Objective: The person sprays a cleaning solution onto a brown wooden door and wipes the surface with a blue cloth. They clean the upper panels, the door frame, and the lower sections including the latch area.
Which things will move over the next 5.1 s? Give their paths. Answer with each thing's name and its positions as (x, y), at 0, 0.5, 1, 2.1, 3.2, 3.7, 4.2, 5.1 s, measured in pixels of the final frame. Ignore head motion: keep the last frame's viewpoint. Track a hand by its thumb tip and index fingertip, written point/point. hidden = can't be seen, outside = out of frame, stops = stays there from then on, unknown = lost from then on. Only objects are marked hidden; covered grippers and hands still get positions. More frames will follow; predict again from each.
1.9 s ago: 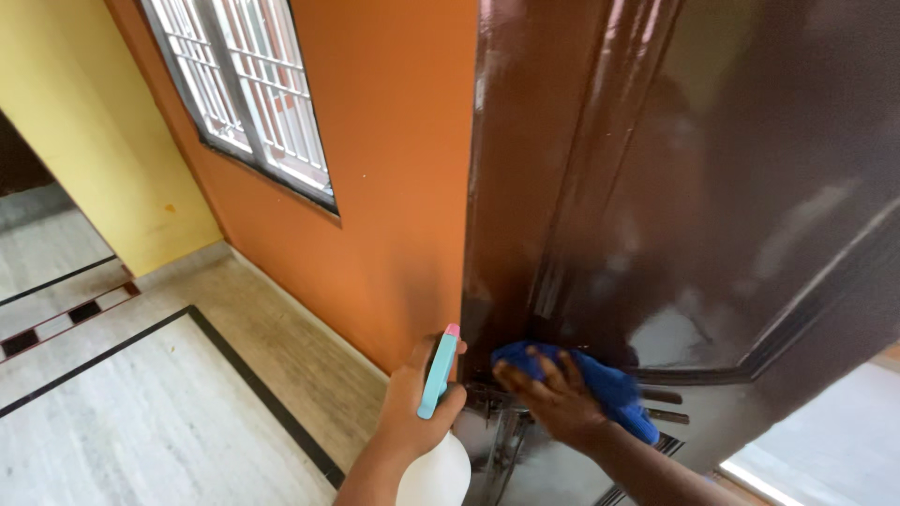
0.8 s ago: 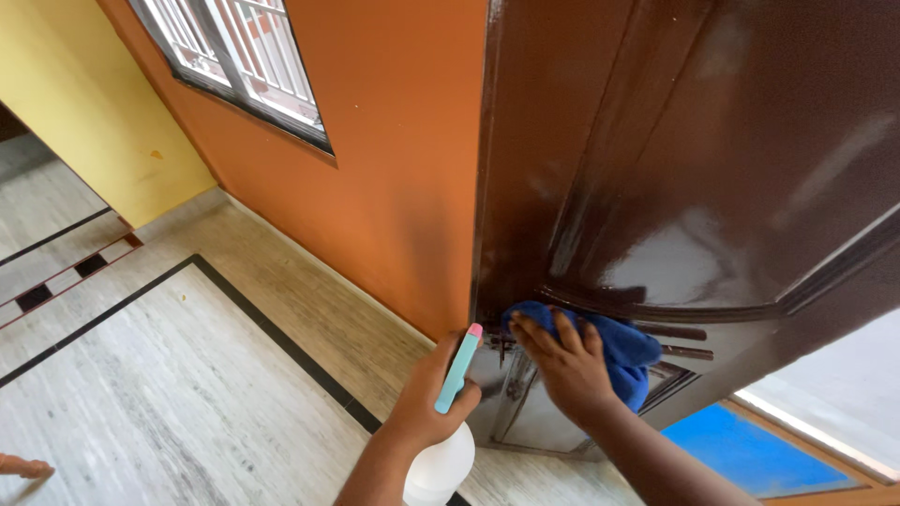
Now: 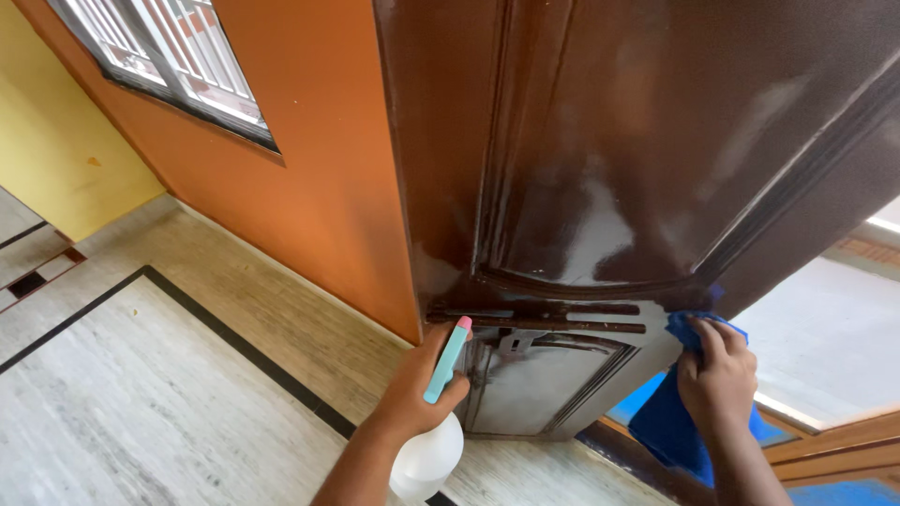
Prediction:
white spray bottle with teal and pink nozzle: (432, 424) (466, 431) (498, 443) (525, 492) (606, 461) (570, 462) (578, 466) (555, 469)
blue cloth: (689, 396) (601, 378) (735, 337) (598, 414) (690, 360) (626, 351) (588, 368) (644, 353)
brown sliding door bolt with hasp: (534, 323) (534, 323) (534, 323) (498, 325) (489, 325) stops
left hand: (462, 379)/(464, 327) (496, 386)/(499, 333) (529, 398)/(531, 349) (553, 438)/(549, 384) (629, 417)/(625, 379) (595, 420)/(582, 372) (596, 426)/(584, 374) (571, 429)/(559, 379)
right hand: (689, 352)/(692, 320) (571, 346)/(565, 319) (761, 319)/(766, 294) (602, 366)/(605, 333) (671, 346)/(727, 326) (588, 348)/(591, 325) (543, 378)/(560, 348) (642, 338)/(692, 321)

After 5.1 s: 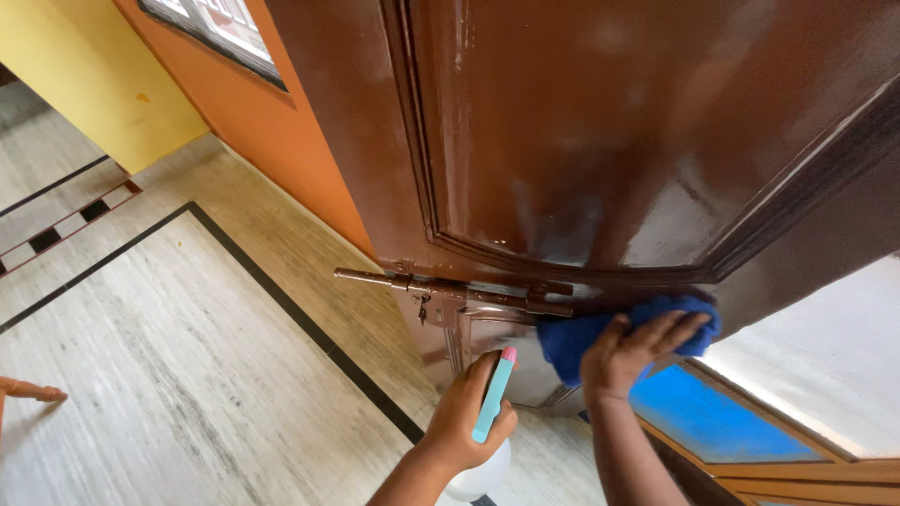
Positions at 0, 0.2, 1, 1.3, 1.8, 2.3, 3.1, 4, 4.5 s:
white spray bottle with teal and pink nozzle: (482, 447) (467, 440) (353, 392) (333, 371) (344, 369) (349, 375) (360, 381) (372, 380) (369, 380)
blue cloth: (622, 339) (600, 339) (641, 399) (626, 417) (579, 404) (586, 410) (545, 438) (546, 449) (551, 434)
brown sliding door bolt with hasp: (450, 291) (450, 291) (450, 291) (450, 291) (460, 284) (481, 291) (506, 295) (516, 297) (515, 298)
left hand: (509, 408)/(505, 356) (494, 404)/(492, 352) (373, 357)/(364, 303) (352, 335)/(348, 289) (362, 326)/(364, 286) (367, 332)/(370, 291) (380, 337)/(385, 295) (389, 338)/(393, 290) (394, 340)/(397, 291)
right hand: (625, 322)/(680, 310) (570, 343)/(581, 309) (680, 361)/(693, 350) (659, 360)/(664, 336) (600, 315)/(599, 300) (614, 321)/(617, 307) (524, 348)/(531, 328) (517, 358)/(521, 356) (547, 344)/(525, 351)

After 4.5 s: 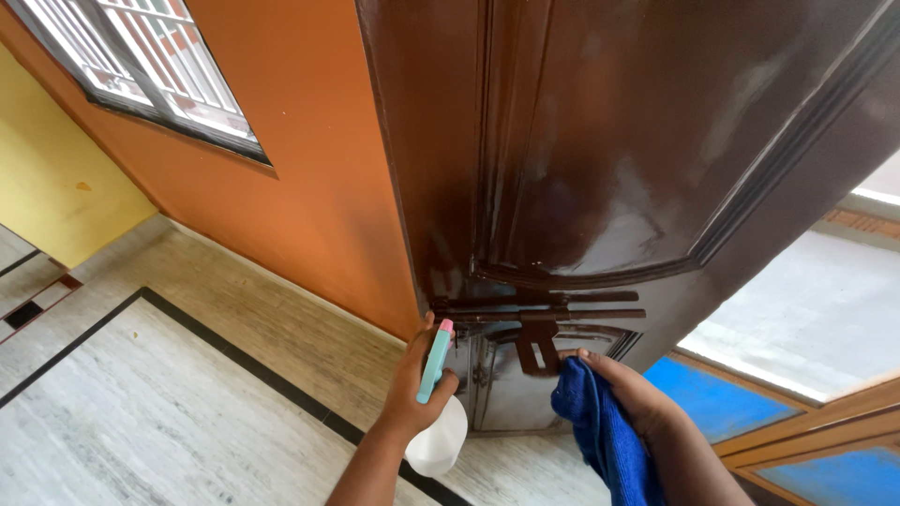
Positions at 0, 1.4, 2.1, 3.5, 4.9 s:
white spray bottle with teal and pink nozzle: (435, 415) (492, 416) (452, 421) (371, 433) (387, 437)
blue cloth: (605, 432) (572, 305) (584, 386) (465, 381) (601, 345)
left hand: (449, 371)/(445, 324) (519, 373)/(519, 331) (480, 377)/(478, 339) (406, 395)/(409, 354) (418, 405)/(420, 364)
right hand: (583, 349)/(559, 362) (552, 297)/(571, 281) (561, 355)/(563, 338) (444, 318)/(448, 295) (635, 318)/(649, 299)

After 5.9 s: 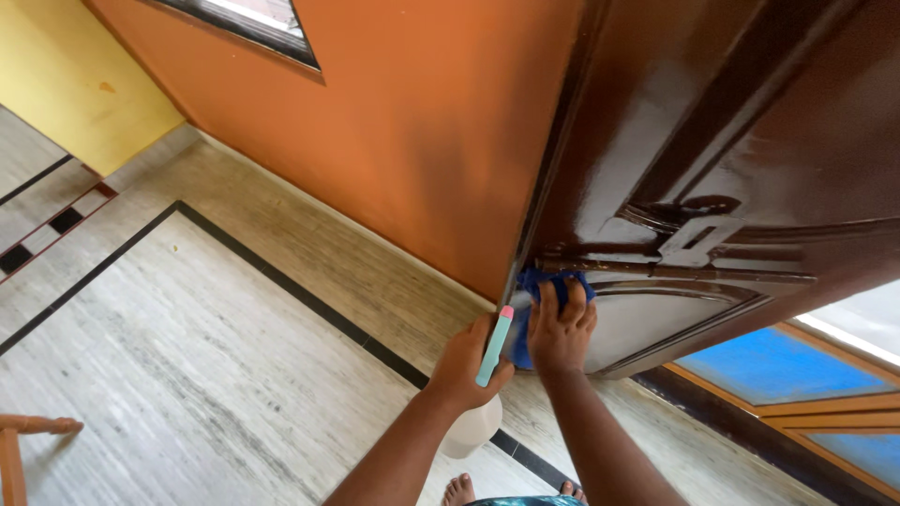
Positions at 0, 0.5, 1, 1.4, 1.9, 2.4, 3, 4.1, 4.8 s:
white spray bottle with teal and pink nozzle: (477, 399) (484, 399) (495, 405) (508, 401) (579, 414) (677, 442) (655, 452) (612, 444) (575, 453)
blue cloth: (546, 312) (579, 313) (670, 328) (572, 315) (767, 372) (803, 421) (683, 347) (657, 353) (628, 345)
left hand: (508, 364)/(501, 322) (517, 364)/(509, 317) (528, 373)/(523, 323) (540, 371)/(533, 323) (616, 384)/(608, 340) (722, 401)/(710, 366) (682, 403)/(666, 361) (633, 393)/(616, 353) (600, 405)/(582, 358)
right hand: (534, 300)/(547, 281) (544, 327)/(526, 303) (695, 312)/(737, 287) (564, 321)/(557, 289) (794, 350)/(831, 317) (820, 395)/(839, 360) (679, 328)/(707, 298) (653, 329)/(672, 295) (610, 338)/(596, 305)

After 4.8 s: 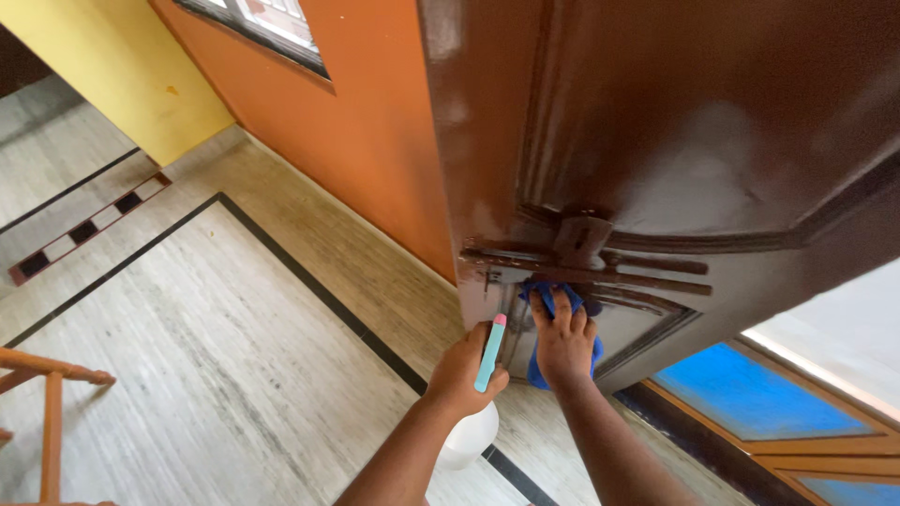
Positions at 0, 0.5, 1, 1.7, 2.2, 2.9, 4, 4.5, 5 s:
white spray bottle with teal and pink nozzle: (474, 408) (531, 424) (638, 454) (649, 423) (613, 414) (590, 414) (511, 367) (491, 347) (479, 360)
blue cloth: (561, 335) (648, 361) (728, 445) (781, 288) (721, 323) (747, 313) (594, 311) (575, 304) (545, 274)
left hand: (502, 370)/(494, 330) (561, 384)/(551, 344) (682, 413)/(680, 378) (684, 394)/(673, 349) (646, 384)/(636, 342) (618, 388)/(612, 343) (521, 361)/(520, 326) (502, 306)/(498, 291) (491, 322)/(486, 303)
right hand: (546, 328)/(535, 296) (648, 343)/(658, 308) (741, 427)/(752, 384) (758, 281)/(775, 257) (674, 324)/(668, 313) (735, 323)/(731, 304) (567, 299)/(572, 274) (535, 298)/(522, 285) (498, 264)/(494, 244)

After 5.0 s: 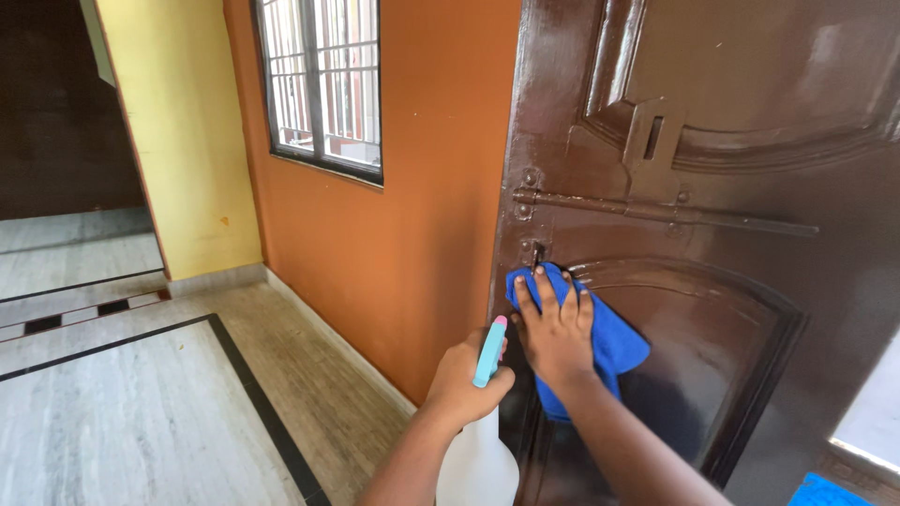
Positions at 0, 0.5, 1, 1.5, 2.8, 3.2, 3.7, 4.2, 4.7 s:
white spray bottle with teal and pink nozzle: (478, 439) (455, 448) (456, 477) (479, 485) (583, 483) (537, 481) (521, 490) (508, 488) (510, 483)
blue cloth: (579, 335) (574, 331) (567, 399) (622, 374) (732, 416) (616, 374) (697, 411) (712, 364) (628, 405)
left hand: (505, 369)/(500, 346) (481, 382)/(477, 362) (485, 415)/(478, 389) (509, 420)/(504, 390) (615, 424)/(614, 384) (567, 419)/(566, 377) (544, 428)/(545, 385) (537, 426)/(536, 385) (532, 425)/(533, 383)
right hand: (518, 319)/(519, 281) (529, 332)/(497, 307) (514, 412)/(493, 391) (560, 364)/(549, 345) (697, 377)/(737, 354) (565, 356)/(562, 322) (650, 384)/(655, 356) (665, 318)/(681, 286) (575, 383)/(562, 355)

